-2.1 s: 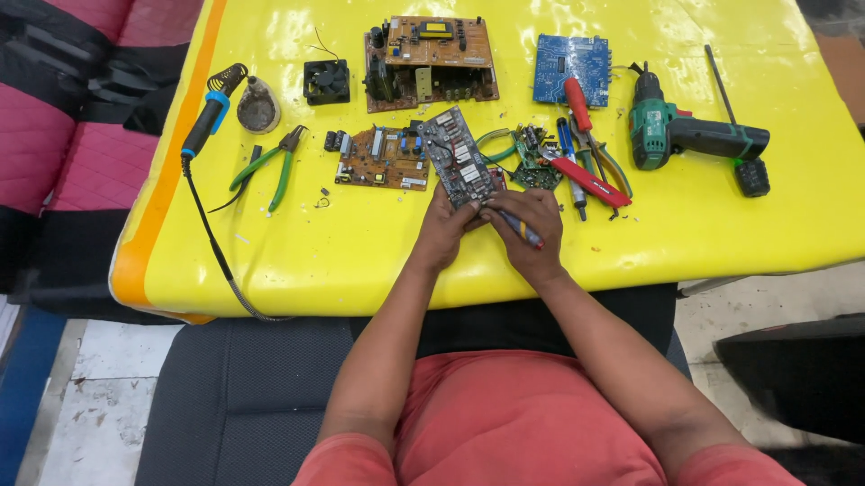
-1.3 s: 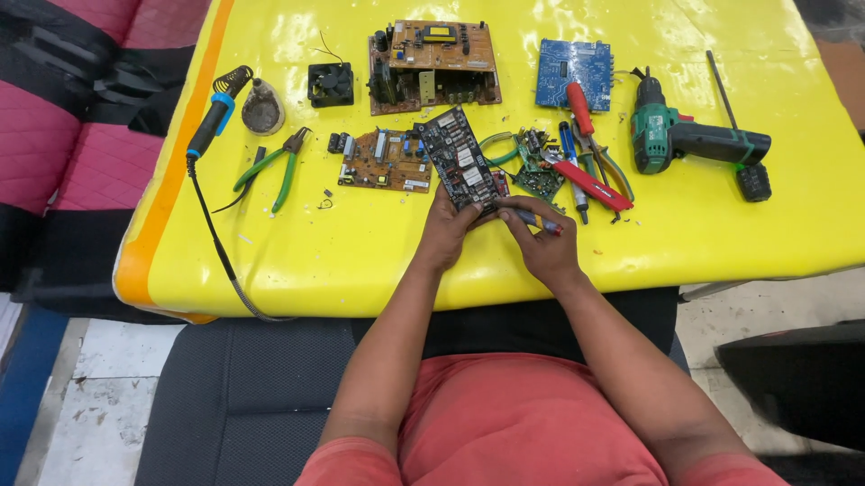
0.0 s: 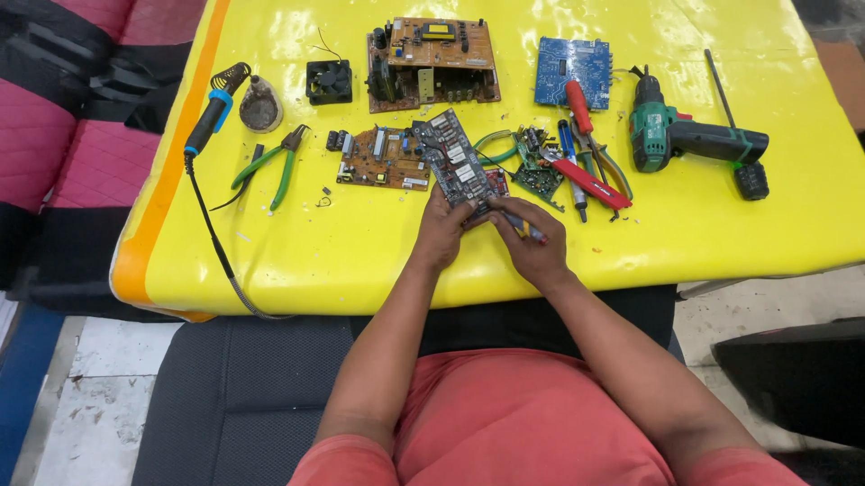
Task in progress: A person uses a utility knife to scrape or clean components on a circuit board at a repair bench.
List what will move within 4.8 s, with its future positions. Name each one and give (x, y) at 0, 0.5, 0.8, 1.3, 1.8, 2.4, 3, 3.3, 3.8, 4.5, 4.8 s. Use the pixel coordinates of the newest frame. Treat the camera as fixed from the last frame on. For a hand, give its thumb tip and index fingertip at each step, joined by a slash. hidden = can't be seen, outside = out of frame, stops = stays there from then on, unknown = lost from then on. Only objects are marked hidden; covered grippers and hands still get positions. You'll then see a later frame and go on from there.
gray screwdriver-like tool with red cap: (522, 225) (529, 219) (519, 197) (521, 221) (519, 228) (514, 214) (523, 211) (523, 208) (516, 189) (526, 185) (526, 206)
right hand: (489, 214)/(491, 202) (498, 212)/(495, 202) (500, 202)/(496, 194) (488, 214)/(489, 202) (491, 216)/(488, 206) (490, 207)/(489, 198) (493, 203)/(492, 192) (496, 200)/(495, 189) (492, 188)/(488, 180) (493, 187)/(493, 177) (497, 202)/(496, 192)

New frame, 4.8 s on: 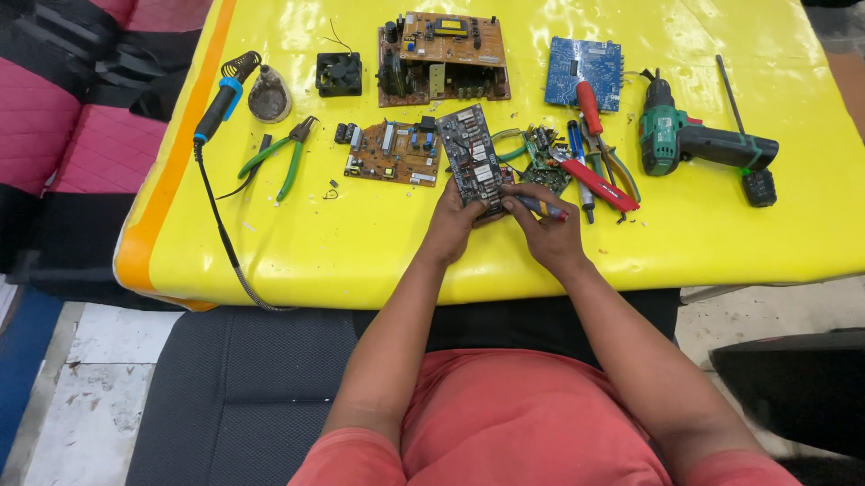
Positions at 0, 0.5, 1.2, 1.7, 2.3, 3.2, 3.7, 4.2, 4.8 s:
gray screwdriver-like tool with red cap: (535, 205) (532, 186) (537, 200) (526, 185) (535, 179) (543, 197) (520, 200) (534, 193) (524, 191)
right hand: (506, 200)/(506, 190) (511, 187)/(504, 183) (505, 193)/(504, 185) (503, 185)/(501, 179) (504, 180)/(504, 172) (510, 191)/(510, 185) (499, 198)/(500, 191) stops

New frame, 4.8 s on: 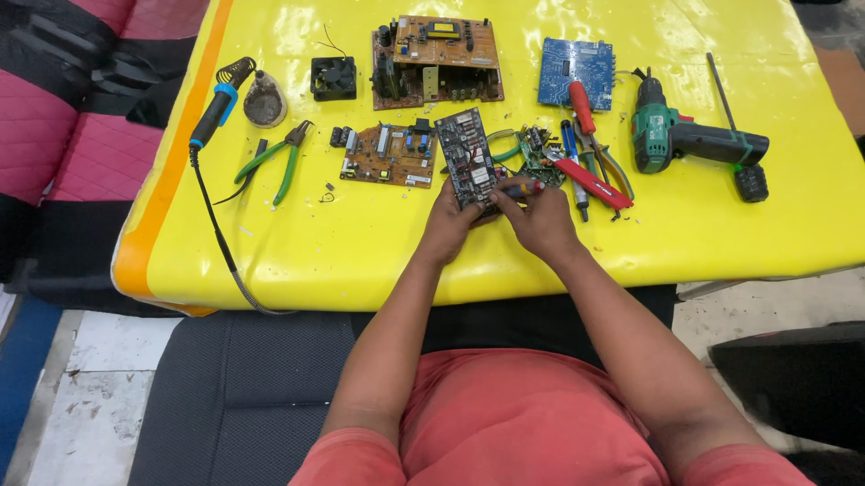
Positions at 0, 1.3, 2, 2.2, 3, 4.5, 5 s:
black rectangular circuit board: (468, 163) (462, 163) (468, 164) (468, 162) (467, 162) (489, 175) (496, 194)
gray screwdriver-like tool with red cap: (519, 190) (532, 196) (515, 194) (540, 196) (525, 200) (544, 214) (578, 207)
left hand: (487, 208)/(475, 168) (481, 201)/(468, 168) (485, 209)/(478, 171) (483, 204)/(472, 167) (482, 204)/(471, 170) (485, 148)/(452, 110) (448, 199)/(442, 178)
right hand: (498, 196)/(497, 189) (502, 195)/(501, 192) (499, 200)/(494, 192) (508, 196)/(508, 192) (503, 205)/(498, 194) (514, 208)/(517, 193) (539, 191)/(563, 168)

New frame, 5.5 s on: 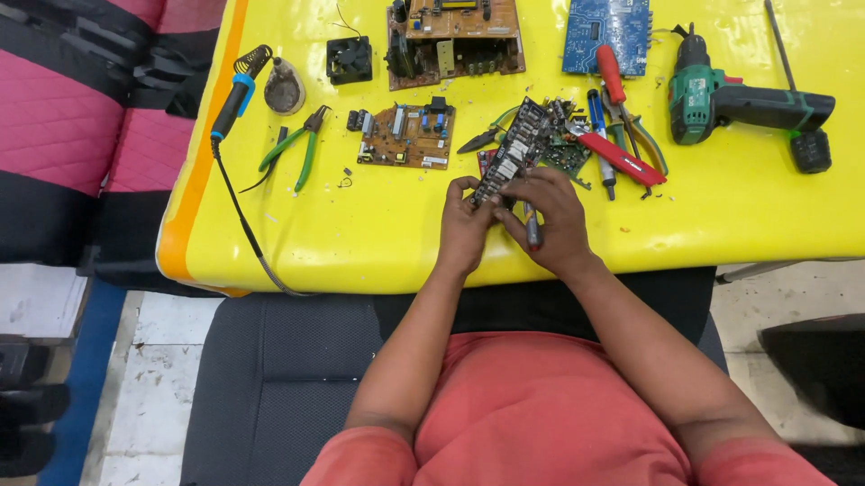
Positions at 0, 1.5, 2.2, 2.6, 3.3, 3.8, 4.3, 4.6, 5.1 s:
black rectangular circuit board: (511, 154) (497, 169) (487, 173) (497, 179) (514, 196) (528, 202) (534, 201) (516, 193) (511, 182)
gray screwdriver-like tool with red cap: (531, 223) (570, 217) (567, 239) (613, 218) (620, 204) (621, 208) (613, 222) (625, 226) (576, 208)
left hand: (494, 200)/(480, 184) (503, 194)/(500, 172) (513, 193)/(504, 177) (523, 206)/(509, 193) (535, 230)/(524, 201) (541, 231)/(526, 192) (544, 235)/(526, 197) (545, 226)/(522, 197) (515, 216)/(514, 183)
right hand: (499, 210)/(505, 190) (524, 198)/(530, 181) (526, 222)/(531, 213) (603, 198)/(556, 188) (591, 186)/(567, 196) (579, 190)/(565, 202) (569, 202)/(560, 214) (599, 201)/(577, 208) (545, 208)/(548, 184)

